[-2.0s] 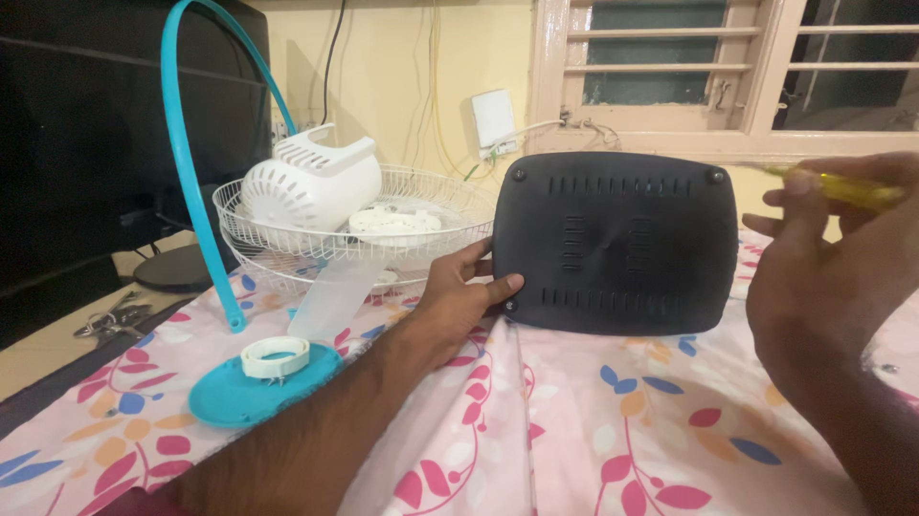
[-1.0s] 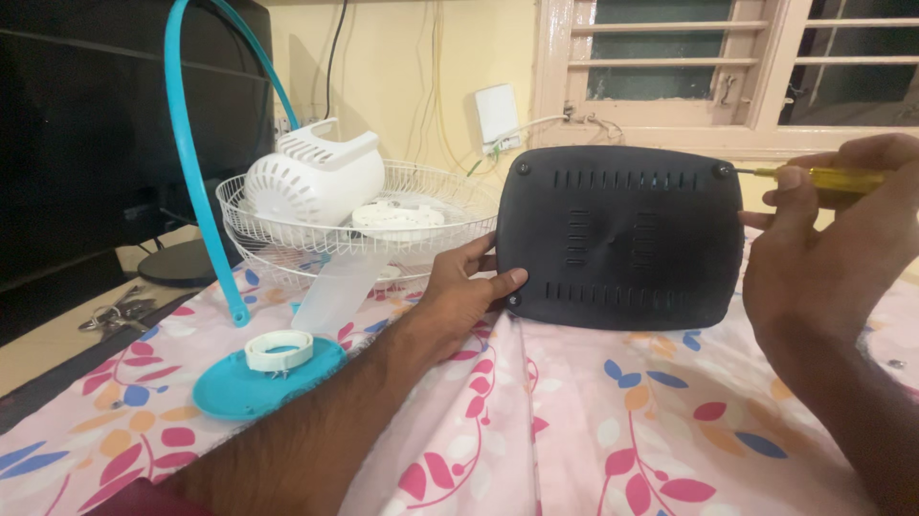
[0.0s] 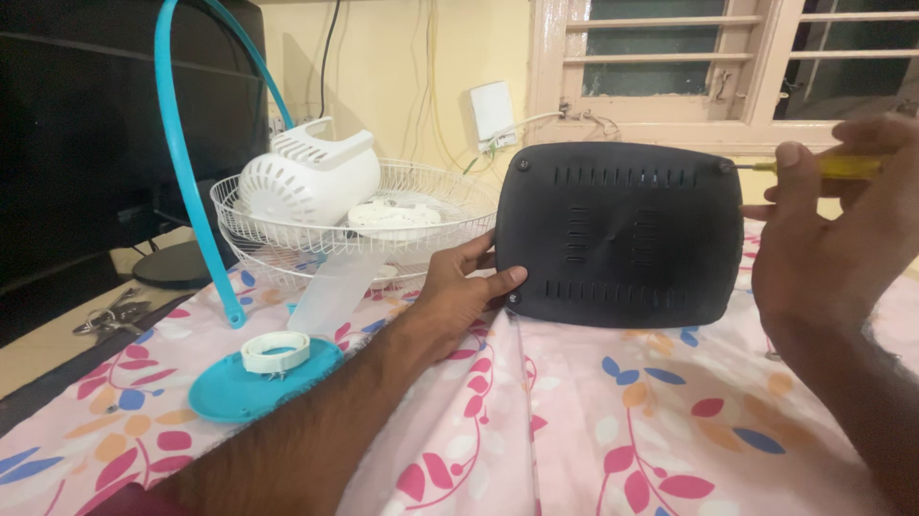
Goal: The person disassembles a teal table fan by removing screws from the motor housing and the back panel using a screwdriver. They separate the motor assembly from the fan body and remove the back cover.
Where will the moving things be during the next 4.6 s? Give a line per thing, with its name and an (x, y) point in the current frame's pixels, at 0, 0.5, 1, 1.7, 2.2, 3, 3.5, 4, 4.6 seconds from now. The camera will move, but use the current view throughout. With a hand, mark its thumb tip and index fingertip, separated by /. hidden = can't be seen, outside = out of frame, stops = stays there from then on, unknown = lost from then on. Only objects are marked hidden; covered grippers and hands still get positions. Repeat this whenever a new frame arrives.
yellow-handled screwdriver: (829, 166) (811, 159) (787, 155) (729, 158) (587, 164) (593, 170) (582, 169) (570, 163) (563, 162)
fan base with black vented panel: (619, 234) (619, 235) (621, 237) (618, 236) (633, 242) stops
left hand: (523, 276)/(517, 233) (522, 276)/(517, 232) (524, 276)/(516, 232) (524, 263)/(519, 233) (552, 260)/(534, 260) stops
right hand: (796, 155)/(844, 136) (784, 153)/(816, 129) (765, 162)/(789, 137) (726, 161)/(771, 134) (576, 156)/(614, 148) (579, 165)/(623, 161) (561, 162)/(574, 164) (560, 164)/(556, 155) (546, 151)/(579, 164)

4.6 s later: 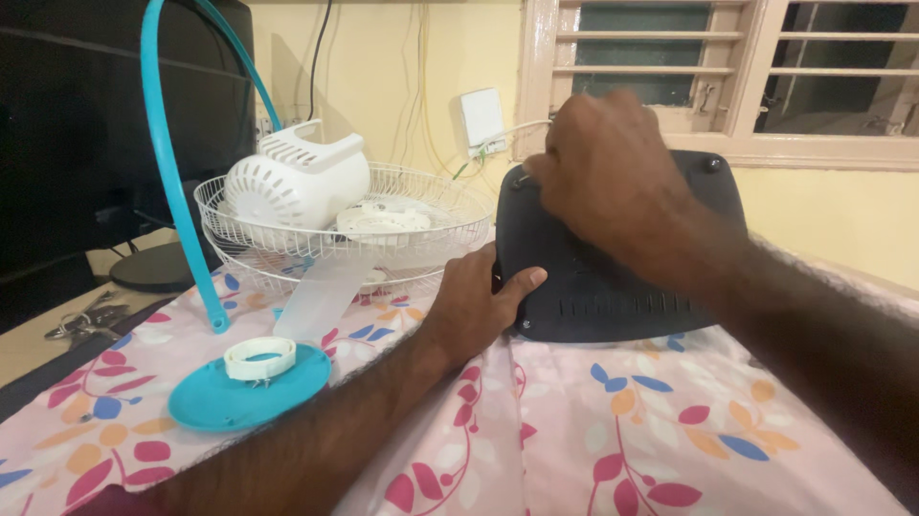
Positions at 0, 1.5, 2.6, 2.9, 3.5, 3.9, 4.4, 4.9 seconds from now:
yellow-handled screwdriver: (553, 168) (559, 177) (559, 170) (568, 166) (584, 205) (575, 193) (574, 193) (579, 161)
right hand: (536, 156)/(569, 170) (548, 171)/(558, 169) (536, 155)/(574, 161) (550, 168)/(570, 164) (581, 211)/(590, 198) (570, 190)/(585, 191) (573, 193)/(589, 197) (562, 176)/(556, 165)

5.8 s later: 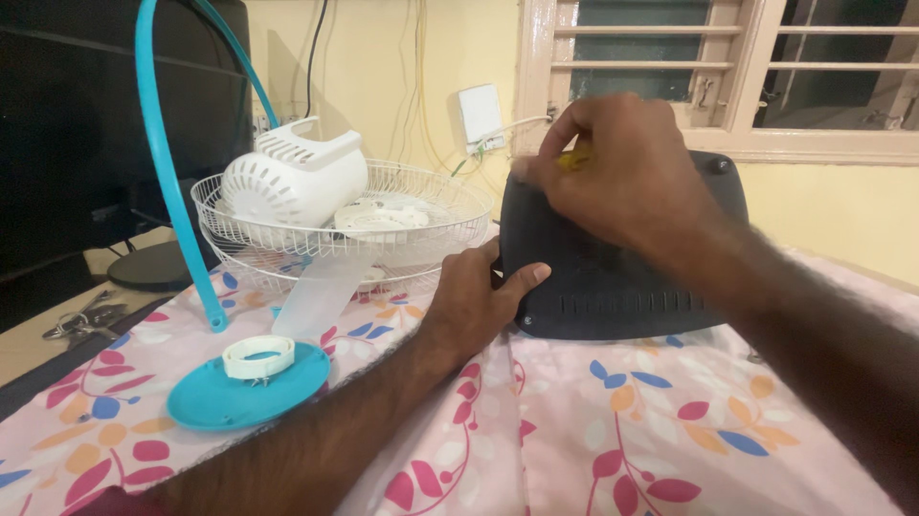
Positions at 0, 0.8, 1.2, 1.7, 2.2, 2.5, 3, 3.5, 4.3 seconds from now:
yellow-handled screwdriver: (567, 161) (558, 151) (567, 164) (557, 164) (543, 164) (541, 168) (553, 166) (548, 178) (513, 177)
right hand: (535, 157)/(559, 153) (531, 166)/(550, 145) (531, 150)/(568, 150) (547, 165)/(559, 155) (538, 170)/(544, 117) (545, 131)/(568, 120) (525, 170)/(560, 139) (540, 182)/(555, 170) (513, 185)/(522, 167)

